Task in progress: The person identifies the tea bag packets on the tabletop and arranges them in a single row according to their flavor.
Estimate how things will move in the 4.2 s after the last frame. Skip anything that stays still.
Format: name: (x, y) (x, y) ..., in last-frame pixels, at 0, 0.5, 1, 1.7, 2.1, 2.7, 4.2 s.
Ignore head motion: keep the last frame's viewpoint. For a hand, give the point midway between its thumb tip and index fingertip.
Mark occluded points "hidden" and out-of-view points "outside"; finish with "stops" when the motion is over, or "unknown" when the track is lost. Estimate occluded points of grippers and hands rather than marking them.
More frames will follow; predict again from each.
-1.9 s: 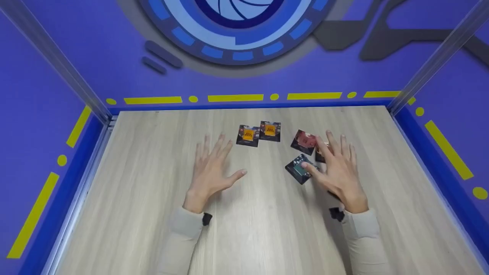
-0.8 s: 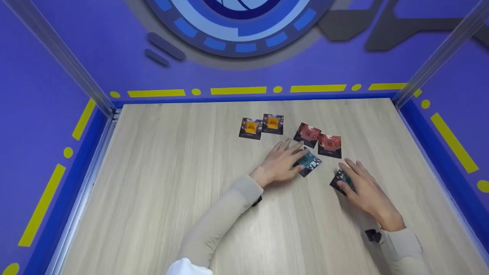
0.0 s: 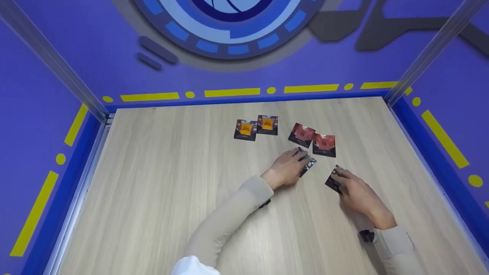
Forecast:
teal tea bag packet: (303, 162) (300, 164) (284, 168) (258, 172) (238, 173) (208, 175) (163, 179)
left hand: (308, 167) (305, 168) (291, 171) (267, 175) (248, 175) (218, 176) (175, 180)

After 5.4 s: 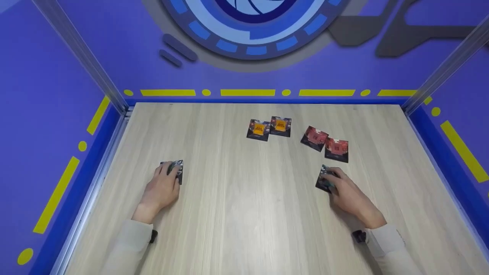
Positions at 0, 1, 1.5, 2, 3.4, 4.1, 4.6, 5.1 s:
teal tea bag packet: (329, 180) (299, 171) (278, 169) (255, 170) (211, 173) (199, 173) (191, 172) (190, 173)
right hand: (328, 184) (297, 176) (275, 175) (252, 175) (210, 178) (198, 178) (193, 178) (194, 179)

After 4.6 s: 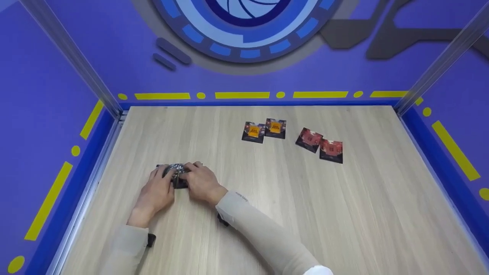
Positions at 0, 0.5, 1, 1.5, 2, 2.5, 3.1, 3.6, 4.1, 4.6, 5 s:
orange tea bag packet: (254, 132) (254, 132) (254, 132) (254, 132) (254, 132) (254, 131) (253, 132) (252, 134) (252, 139) (249, 145) (246, 151)
right hand: (188, 182) (189, 182) (196, 175) (217, 156) (234, 138) (249, 132) (251, 134) (250, 138) (249, 144) (247, 151) (243, 156)

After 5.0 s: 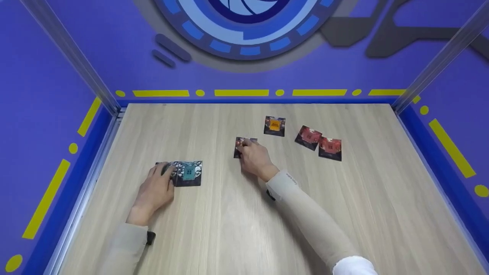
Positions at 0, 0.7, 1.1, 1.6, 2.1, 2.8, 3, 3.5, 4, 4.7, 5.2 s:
orange tea bag packet: (245, 148) (240, 156) (235, 161) (227, 165) (220, 170) (214, 173) stops
right hand: (243, 153) (237, 161) (231, 166) (224, 170) (217, 175) (210, 179) (209, 180) (209, 177) (225, 157) (254, 132) (266, 128)

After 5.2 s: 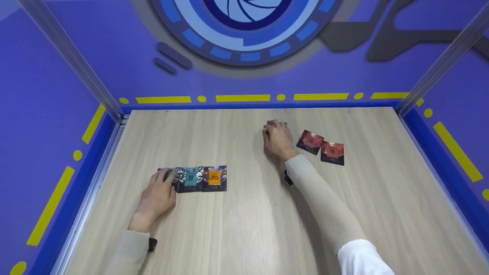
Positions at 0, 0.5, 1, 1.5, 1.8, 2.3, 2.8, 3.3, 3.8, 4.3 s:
orange tea bag packet: (277, 131) (276, 130) (276, 132) (275, 135) (274, 140) (270, 148) (266, 157) (260, 165) (253, 171) (247, 174)
right hand: (267, 133) (273, 132) (273, 136) (272, 140) (271, 145) (268, 153) (262, 162) (257, 170) (250, 176) (243, 180)

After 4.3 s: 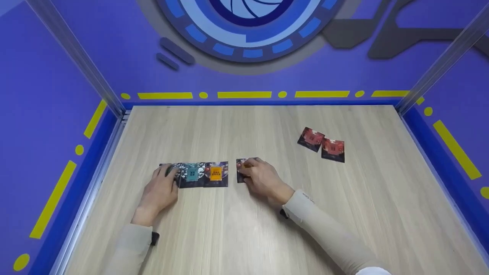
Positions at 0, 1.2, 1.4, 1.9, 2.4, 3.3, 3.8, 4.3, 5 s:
right hand: (244, 176) (236, 179) (236, 179) (246, 172) (258, 162) (283, 148) (296, 141) (308, 138) (305, 141)

